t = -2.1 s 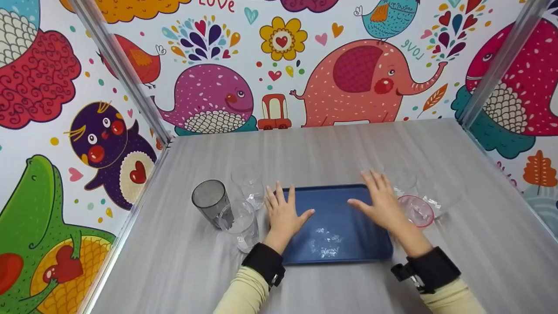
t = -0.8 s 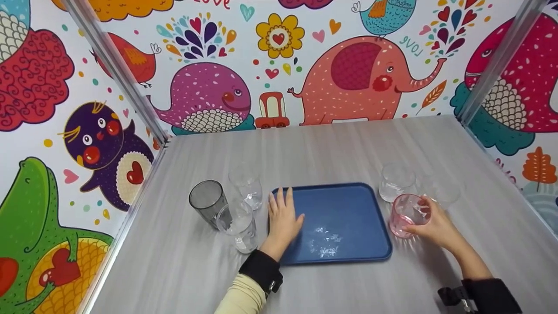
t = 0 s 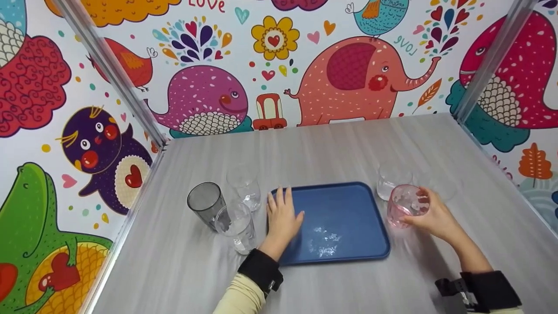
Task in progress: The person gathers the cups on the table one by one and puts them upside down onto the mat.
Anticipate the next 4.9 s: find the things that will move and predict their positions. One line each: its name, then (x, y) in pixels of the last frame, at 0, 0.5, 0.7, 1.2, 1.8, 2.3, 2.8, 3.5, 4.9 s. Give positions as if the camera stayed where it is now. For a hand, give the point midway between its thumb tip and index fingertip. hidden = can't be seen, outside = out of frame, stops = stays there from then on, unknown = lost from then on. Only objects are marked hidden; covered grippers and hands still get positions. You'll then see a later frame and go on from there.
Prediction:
small pink cup: (405, 207) (364, 190) (345, 193) (328, 199) (320, 187) (294, 197) (286, 195) stops
left hand: (297, 203) (324, 198) (330, 200) (328, 205) (317, 194) (297, 191) (292, 194) (292, 193) (296, 210)
right hand: (410, 206) (381, 192) (362, 195) (343, 199) (360, 193) (379, 196) (383, 199) (388, 197) (439, 189)

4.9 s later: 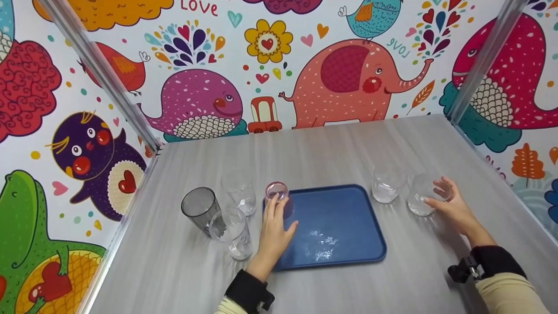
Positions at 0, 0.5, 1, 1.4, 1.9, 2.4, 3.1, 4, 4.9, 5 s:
short clear cup: (426, 195) (426, 195) (412, 178) (346, 201) (324, 202) (282, 217) (281, 237) stops
left hand: (292, 214) (289, 216) (294, 211) (324, 212) (314, 211) (291, 223) (287, 237) (286, 202) (289, 202) (292, 201)
right hand: (434, 190) (434, 191) (425, 173) (361, 192) (350, 194) (372, 193) (370, 199) (395, 178) (395, 175) (393, 173)

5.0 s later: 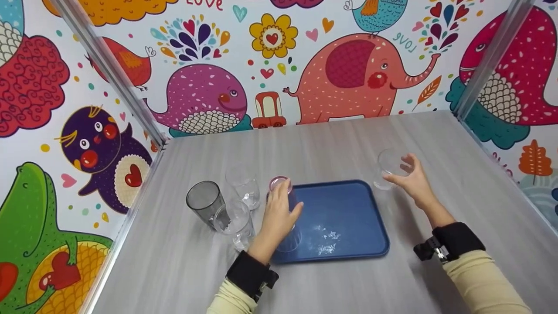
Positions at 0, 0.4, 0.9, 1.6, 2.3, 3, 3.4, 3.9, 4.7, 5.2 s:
short clear cup: (391, 169) (351, 175) (331, 185) (317, 195) (314, 196) stops
tall dark gray cup: (208, 205) (208, 205) (208, 205) (208, 205) (208, 205) (208, 205) (210, 204) (207, 201) (307, 158) (331, 171)
left hand: (296, 195) (322, 191) (324, 194) (322, 189) (321, 189) (210, 168) (204, 193) (200, 192) (274, 150) (300, 163)
right hand: (398, 168) (368, 169) (349, 177) (370, 173) (379, 174) (400, 176) (400, 177) (402, 179) (353, 170) (352, 174)

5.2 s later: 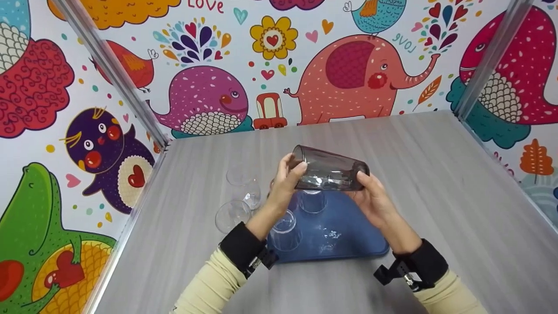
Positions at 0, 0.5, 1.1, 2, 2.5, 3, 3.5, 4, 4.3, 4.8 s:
tall dark gray cup: (330, 170) (337, 192) (322, 218) stops
tall clear cup: (234, 220) (234, 220) (234, 220) (234, 220) (235, 224) (235, 225) (243, 180) (301, 175) (307, 175) (352, 174)
left hand: (299, 162) (258, 169) (239, 188) (222, 225) (234, 225) (234, 224) (226, 180) (282, 172) (281, 173) (238, 189)
right hand: (351, 173) (346, 178) (316, 209) (356, 187) (366, 188) (368, 187) (365, 177) (328, 180) (335, 179) (359, 165)

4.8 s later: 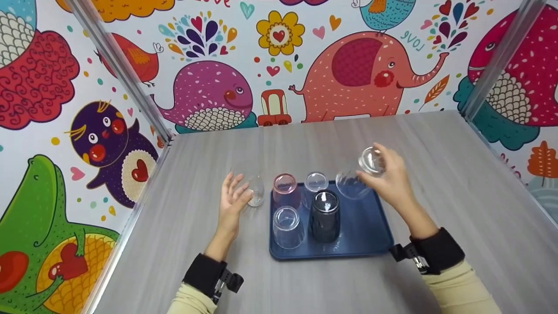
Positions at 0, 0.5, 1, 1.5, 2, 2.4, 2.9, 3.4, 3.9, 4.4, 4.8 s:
tall clear cup: (360, 173) (349, 185) stops
tall clear cup: (249, 184) (249, 184) (249, 184) (249, 184) (249, 182) (250, 180) (249, 154) (324, 160) (328, 167) (372, 187) (372, 191)
left hand: (242, 185) (232, 196) (229, 197) (230, 182) (244, 177) (246, 177) (241, 150) (288, 152) (295, 162) (266, 180) (259, 193)
right hand: (365, 163) (343, 174) (348, 170) (398, 168) unknown

